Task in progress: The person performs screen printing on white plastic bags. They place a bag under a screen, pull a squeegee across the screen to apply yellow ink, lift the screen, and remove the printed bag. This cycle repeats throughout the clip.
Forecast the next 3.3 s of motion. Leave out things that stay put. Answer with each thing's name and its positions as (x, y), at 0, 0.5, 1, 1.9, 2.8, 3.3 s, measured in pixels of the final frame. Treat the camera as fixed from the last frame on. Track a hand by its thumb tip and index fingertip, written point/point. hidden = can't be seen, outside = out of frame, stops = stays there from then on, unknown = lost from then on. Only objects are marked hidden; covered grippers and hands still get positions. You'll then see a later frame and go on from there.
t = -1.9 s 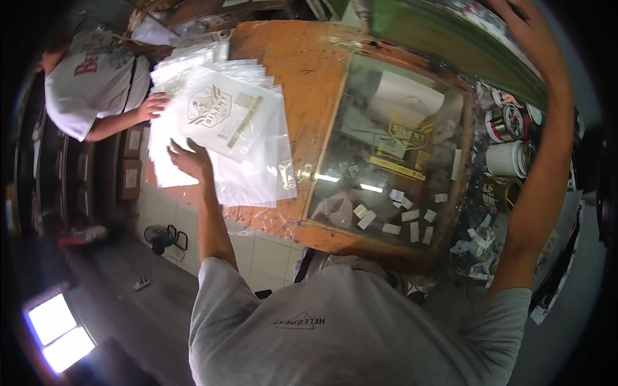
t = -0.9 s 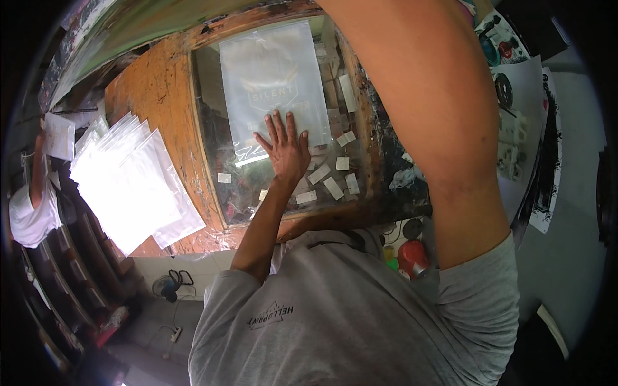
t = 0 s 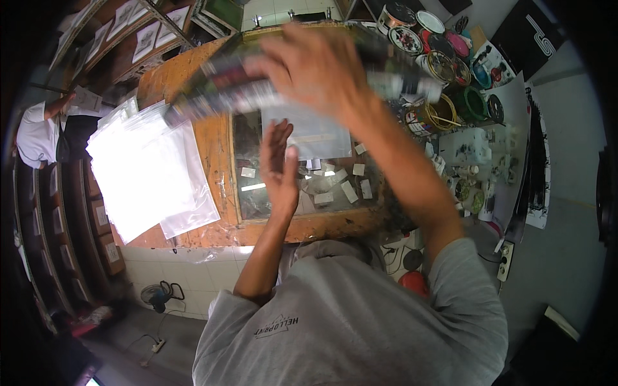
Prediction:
hinged printing screen frame: (299, 63) (305, 101) (306, 102) (302, 97) (293, 39) outside
ink-stained squeegee: (280, 69) (311, 140) (309, 100) (314, 125) hidden hidden
white plastic bag: (309, 121) hidden hidden hidden (309, 109) (222, 112)
left hand: (293, 147)/(283, 126) (281, 169)/(289, 174) (280, 173)/(288, 181) (275, 174)/(283, 179) (266, 77)/(263, 72) (169, 119)/(167, 119)
right hand: (257, 75)/(262, 59) (310, 152)/(295, 124) (306, 110)/(294, 85) (313, 133)/(295, 111) unknown

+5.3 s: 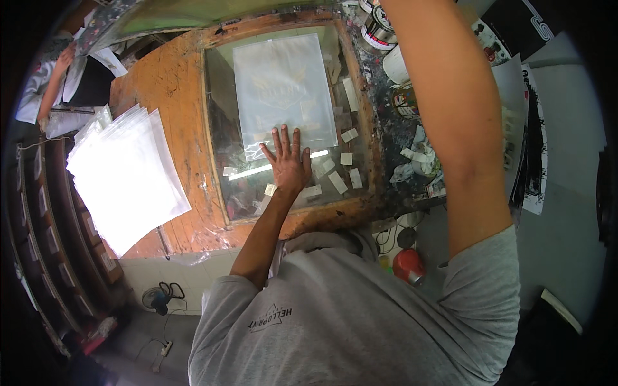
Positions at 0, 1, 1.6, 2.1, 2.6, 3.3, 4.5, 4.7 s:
hinged printing screen frame: (179, 12) (283, 89) (284, 90) (282, 91) (274, 51) hidden (278, 82) (287, 85)
ink-stained squeegee: hidden (297, 141) (279, 44) (289, 89) (268, 51) hidden (293, 149) (300, 149)
white plastic bag: (284, 95) hidden hidden hidden (278, 129) (283, 89) (72, 158) (72, 158)
left hand: (307, 150)/(297, 130) (263, 166)/(273, 171) (259, 175)/(269, 177) (257, 176)/(268, 183) (212, 132)/(222, 114) (246, 70)/(246, 67) (262, 184)/(262, 172) (262, 184)/(265, 173)
right hand: outside (297, 141)/(280, 125) (276, 53)/(263, 30) (284, 99)/(269, 77) (240, 79)/(248, 28) unknown

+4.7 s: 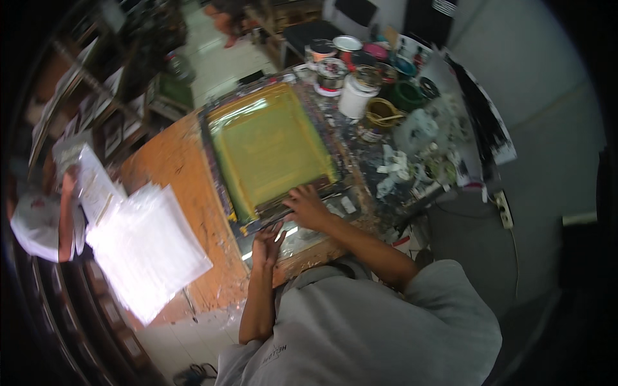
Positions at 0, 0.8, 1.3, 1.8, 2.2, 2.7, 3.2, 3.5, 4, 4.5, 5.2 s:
ink-stained squeegee: (295, 196) (293, 197) (293, 197) (293, 197) (293, 197) (293, 197) (293, 197) (293, 197) (293, 193) (285, 176) (252, 107)
translucent plastic jug: (417, 130) (428, 132) (335, 129) (294, 116) (295, 120) (390, 121) (416, 130) (410, 129) stops
left hand: (271, 233)/(271, 224) (267, 239)/(268, 232) (268, 239)/(269, 234) (274, 241)/(276, 234) (274, 242)/(275, 234) (269, 240)/(267, 233) (268, 237)/(269, 229) (270, 238)/(273, 226) (269, 235)/(269, 231) (267, 237)/(264, 235) (260, 245)/(266, 233)
right hand: (286, 220)/(287, 202) (425, 132)/(449, 134) (321, 113)/(342, 100) (271, 114)/(282, 97) (271, 116)/(284, 99) (388, 119)/(407, 106) (413, 130)/(434, 129) (345, 165)/(353, 140) (288, 201)/(277, 196) (283, 185)/(263, 169) (250, 108)/(235, 98)

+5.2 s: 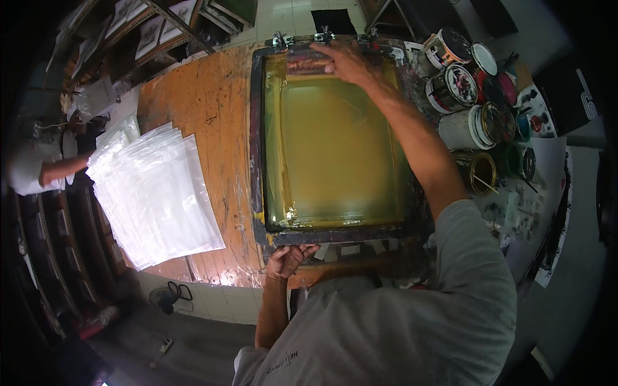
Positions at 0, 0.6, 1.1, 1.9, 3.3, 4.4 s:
ink-stained squeegee: (330, 65) (329, 66) (330, 86) (322, 57) (343, 70) (347, 69)
left hand: (285, 248)/(297, 234) (288, 246)/(311, 239) (289, 246)/(312, 241) (286, 244)/(305, 235) (286, 245)/(303, 237) (284, 248)/(303, 240)
right hand: (329, 66)/(313, 46) (327, 70)/(320, 55) (330, 87)/(322, 71) (314, 61)/(307, 49) (338, 69)/(332, 57) (342, 74)/(335, 61)

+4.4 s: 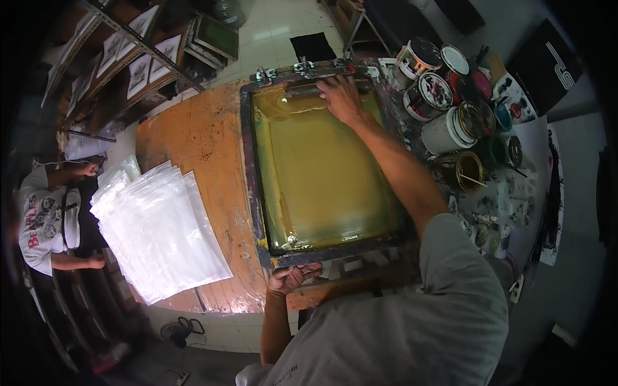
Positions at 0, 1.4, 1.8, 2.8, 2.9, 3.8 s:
hinged printing screen frame: (326, 166) (324, 164) (323, 162) (323, 160) (323, 159) (279, 189)
ink-stained squeegee: (328, 91) (330, 91) (328, 98) (314, 102) (313, 104) (321, 197)
left hand: (288, 268)/(305, 258) (284, 266)/(304, 253) (290, 265)/(304, 261) (291, 263)/(308, 261) (289, 263)/(311, 261) (255, 264)/(297, 241)
right hand: (324, 96)/(316, 85) (326, 96)/(319, 84) (328, 103)/(321, 94) (311, 110)/(302, 99) (310, 112)/(301, 101) (317, 205)/(367, 192)

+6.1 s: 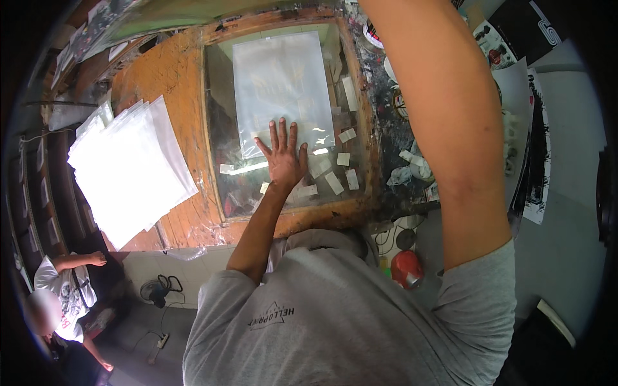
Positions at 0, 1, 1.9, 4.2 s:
hinged printing screen frame: (164, 14) (277, 87) (280, 85) outside
ink-stained squeegee: hidden (289, 136) (278, 39) hidden
white plastic bag: (282, 93) hidden hidden (111, 153)
left hand: (303, 146)/(293, 124) (256, 166)/(267, 169) (249, 175)/(260, 181) (256, 136)/(240, 118)
right hand: outside (291, 145)/(274, 123) (274, 52)/(262, 31) unknown

